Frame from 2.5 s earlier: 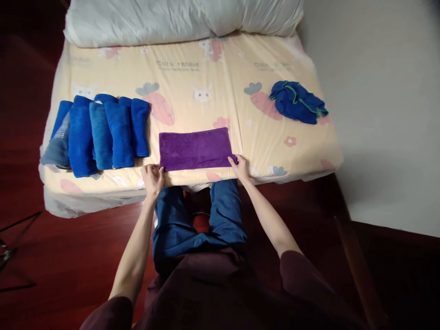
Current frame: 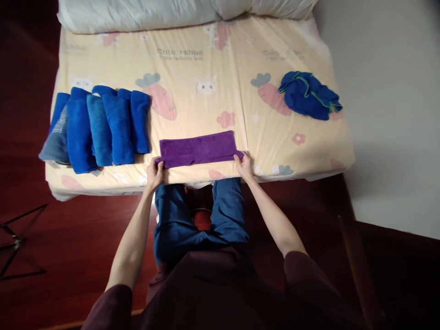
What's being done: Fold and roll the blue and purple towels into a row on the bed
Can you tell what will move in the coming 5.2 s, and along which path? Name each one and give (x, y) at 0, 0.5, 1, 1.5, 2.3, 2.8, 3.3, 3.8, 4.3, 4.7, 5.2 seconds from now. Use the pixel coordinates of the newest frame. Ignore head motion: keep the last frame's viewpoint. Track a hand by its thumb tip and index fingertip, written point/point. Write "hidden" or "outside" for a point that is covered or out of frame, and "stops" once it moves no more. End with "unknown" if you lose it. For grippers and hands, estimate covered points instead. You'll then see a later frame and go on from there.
purple towel: (198, 149) (198, 152) (198, 152) (198, 152) (198, 152) (198, 150) (198, 160) (198, 155) stops
left hand: (162, 161)/(162, 159) (162, 160)/(158, 156) (161, 160)/(159, 165) (162, 162)/(160, 166) (163, 161)/(160, 162) (183, 169)/(184, 153) (170, 177)/(177, 165) (163, 167)/(166, 157) (162, 157)/(159, 150) (162, 157)/(156, 149) (183, 156)/(181, 144)
right hand: (235, 154)/(234, 154) (235, 154)/(234, 155) (234, 152)/(233, 153) (232, 152)/(233, 152) (233, 152)/(238, 146) (221, 162)/(214, 150) (231, 167)/(219, 159) (227, 157)/(225, 151) (227, 149)/(229, 143) (227, 148)/(230, 143) (214, 154)/(212, 139)

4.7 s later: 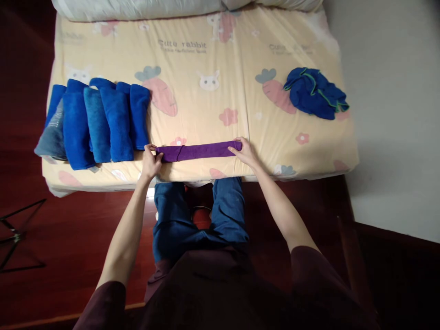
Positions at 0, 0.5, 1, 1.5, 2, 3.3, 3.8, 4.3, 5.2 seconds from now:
purple towel: (198, 151) (199, 150) (200, 149) (194, 151) (191, 141) (152, 116) (149, 117) (144, 99) (143, 106)
left hand: (162, 154)/(156, 146) (183, 154)/(181, 141) (183, 159)/(181, 142) (177, 148)/(170, 161) (175, 129)/(170, 130) (132, 97)/(121, 93) (135, 106)/(128, 103) (140, 80)/(107, 46) (212, 149)/(214, 139)
right hand: (229, 147)/(232, 141) (215, 153)/(214, 137) (221, 155)/(220, 140) (217, 156)/(216, 146) (216, 160)/(213, 152) (140, 139)/(144, 134) unknown

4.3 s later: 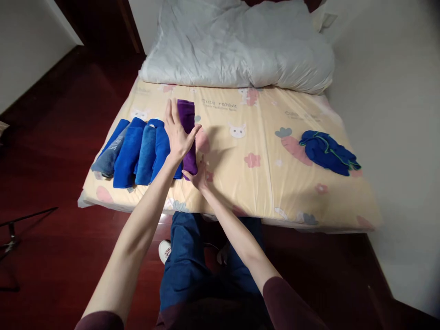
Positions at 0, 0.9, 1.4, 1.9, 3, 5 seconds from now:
blue towel with green trim: (328, 152) (328, 152) (331, 144) hidden hidden outside
left hand: (203, 129)/(188, 107) (241, 185)/(243, 176) (249, 190)/(252, 181) (250, 189)/(252, 181) unknown

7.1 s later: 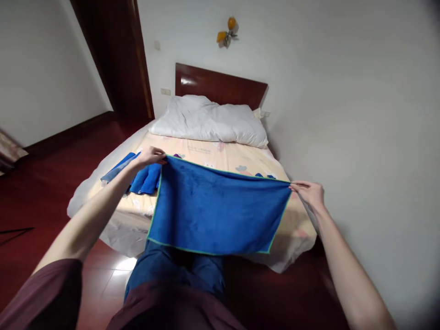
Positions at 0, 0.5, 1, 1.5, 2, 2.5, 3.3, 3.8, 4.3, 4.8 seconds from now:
blue towel with green trim: (217, 209) (222, 166) (215, 194) (216, 195) (215, 195) (214, 198) (215, 193) stops
left hand: (170, 153)/(166, 157) (166, 146)/(167, 142) (171, 205)/(173, 206) (166, 211)/(167, 212) (185, 184)/(185, 185) (187, 167)/(185, 167) (202, 173)/(203, 169) (213, 182)/(213, 176) (193, 170)/(185, 172) (215, 193)/(217, 186)
right hand: (286, 183)/(292, 183) (295, 179)/(296, 177) (260, 224)/(257, 225) (263, 226)/(260, 226) (248, 199)/(248, 195) (248, 180)/(250, 181) (240, 175)/(241, 172) (214, 180)/(214, 175) (244, 182)/(247, 179) (211, 192)/(212, 184)

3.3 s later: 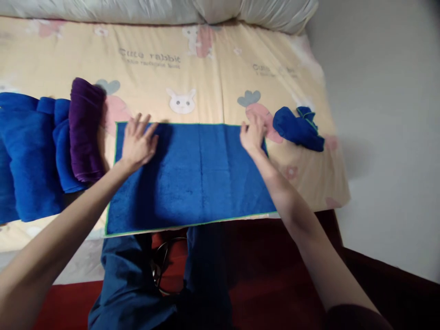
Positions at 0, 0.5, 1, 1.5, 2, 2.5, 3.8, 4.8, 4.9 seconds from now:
left hand: (160, 137)/(159, 123) (191, 151)/(189, 135) (136, 132)/(124, 133) (197, 178)/(198, 158) (144, 185)/(135, 162) (179, 210)/(178, 190) (135, 284)/(142, 266) (142, 287)/(150, 272) (139, 291)/(149, 275)
right hand: (245, 122)/(246, 113) (191, 144)/(190, 130) (251, 134)/(256, 124) (189, 174)/(190, 156) (257, 169)/(260, 157) (207, 198)/(212, 179) (202, 289)/(196, 273) (203, 241)/(200, 234) (204, 239)/(199, 233)

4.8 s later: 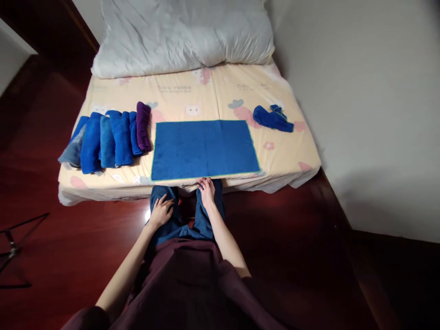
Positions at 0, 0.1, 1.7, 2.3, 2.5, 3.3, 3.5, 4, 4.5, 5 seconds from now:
blue towel with green trim: (205, 148) (205, 148) (207, 144) (205, 136) (205, 127) (193, 136) (187, 136) (183, 182) (192, 129) (188, 119)
left hand: (172, 208)/(176, 204) (171, 206)/(175, 204) (204, 113)/(203, 114) (197, 81)/(190, 88) (186, 65)/(179, 68) (87, 84)/(84, 69) (75, 100)/(73, 84) (77, 159)/(79, 152) (123, 96)/(122, 94) (137, 130)/(143, 132)
right hand: (207, 179)/(206, 179) (208, 177)/(205, 178) (210, 174)/(206, 179) (226, 171)/(231, 173) (241, 165)/(245, 165) (317, 101)/(319, 97) (316, 111)/(318, 107) (302, 166)/(306, 158) (265, 99)/(267, 100) (245, 137)/(241, 134)

